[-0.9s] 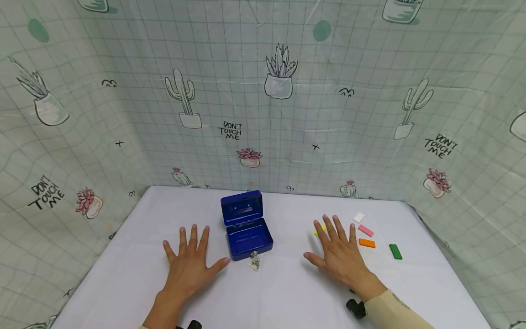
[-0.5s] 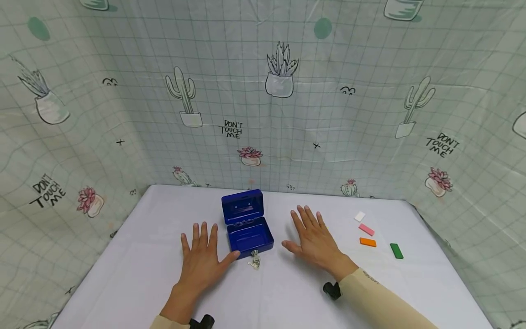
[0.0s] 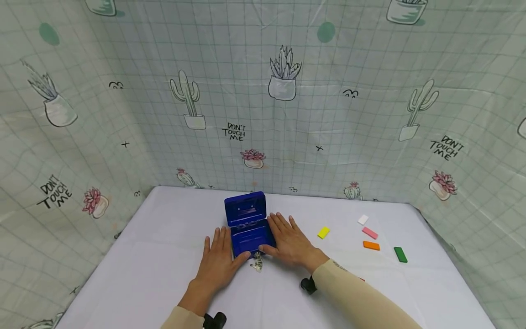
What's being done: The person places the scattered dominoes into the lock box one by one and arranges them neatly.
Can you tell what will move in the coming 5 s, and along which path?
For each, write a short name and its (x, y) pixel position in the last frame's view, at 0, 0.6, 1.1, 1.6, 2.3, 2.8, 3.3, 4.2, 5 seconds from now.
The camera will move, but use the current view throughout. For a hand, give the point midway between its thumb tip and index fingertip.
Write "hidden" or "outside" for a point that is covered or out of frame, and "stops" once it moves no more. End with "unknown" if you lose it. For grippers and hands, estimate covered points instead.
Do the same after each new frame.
blue lock box with keys: (250, 229) (253, 231) (261, 238) (270, 244) stops
red domino: hidden (360, 283) (360, 283) (360, 283) (360, 283) (360, 283) (360, 283) (343, 271) (300, 246)
left hand: (241, 238) (245, 238) (250, 245) (258, 251) stops
right hand: (267, 230) (269, 235) (276, 246) (285, 254) (317, 258) (344, 270) (359, 285) (344, 269) (303, 244)

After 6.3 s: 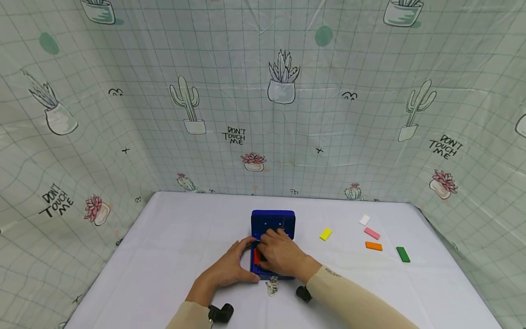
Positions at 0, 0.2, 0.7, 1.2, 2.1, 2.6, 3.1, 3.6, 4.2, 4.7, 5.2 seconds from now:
yellow domino: (326, 234) (326, 234) (326, 234) (326, 234) (326, 234) (326, 234) (325, 233) (322, 233) (315, 233) (300, 238) (277, 247)
right hand: (262, 256) (261, 256) (260, 253) (268, 248) (322, 229) (329, 235) (329, 234) (325, 232) (318, 233) (304, 237) (281, 245)

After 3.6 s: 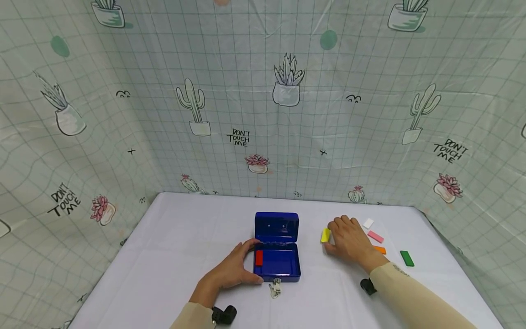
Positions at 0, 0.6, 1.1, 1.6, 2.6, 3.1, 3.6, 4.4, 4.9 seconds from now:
yellow domino: (325, 236) (318, 236) (304, 240) (281, 249) (268, 258) stops
right hand: (328, 235) (321, 235) (307, 240) (285, 248) (272, 256) (271, 256) (271, 256) (281, 246) (315, 240)

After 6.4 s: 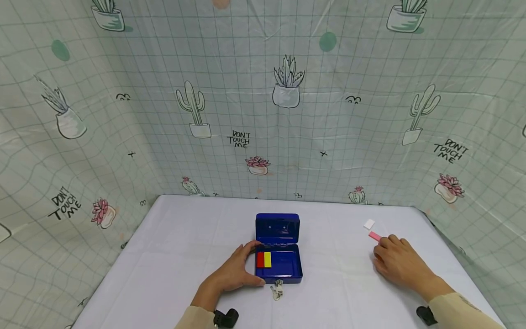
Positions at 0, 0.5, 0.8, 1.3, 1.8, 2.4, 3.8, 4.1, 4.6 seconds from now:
orange domino: hidden (382, 254) (383, 254) (382, 253) (365, 248) (337, 244) (278, 258) stops
right hand: (376, 256) (384, 255) (383, 255) (382, 252) (367, 246) (340, 243) (282, 255) (279, 257) (278, 257)

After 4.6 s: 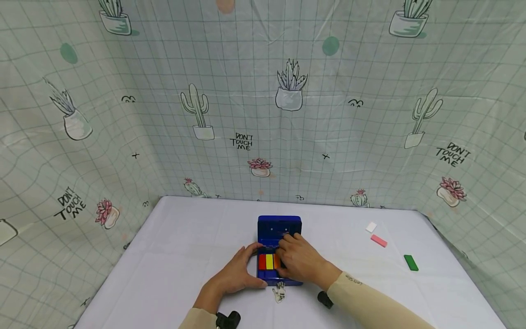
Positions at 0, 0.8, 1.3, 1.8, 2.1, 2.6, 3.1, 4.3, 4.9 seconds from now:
green domino: (411, 262) (411, 262) (411, 262) (411, 262) (411, 262) (411, 263) (410, 264) (400, 262) (378, 256)
right hand: (280, 260) (280, 255) (295, 248) (331, 241) (357, 242) (396, 255) (411, 270) (401, 262) (379, 254)

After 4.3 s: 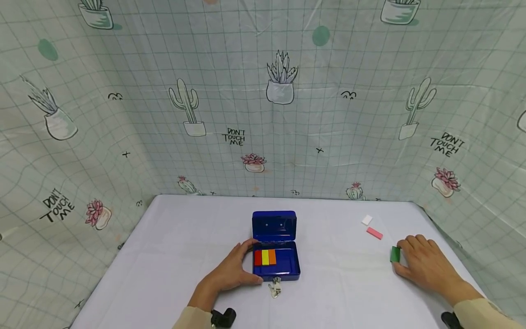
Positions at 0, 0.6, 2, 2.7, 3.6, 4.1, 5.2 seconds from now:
green domino: (395, 254) (373, 248) (308, 244) (283, 254) (280, 256) stops
right hand: (396, 254) (374, 247) (311, 243) (286, 252) (282, 256) (282, 256) (330, 230)

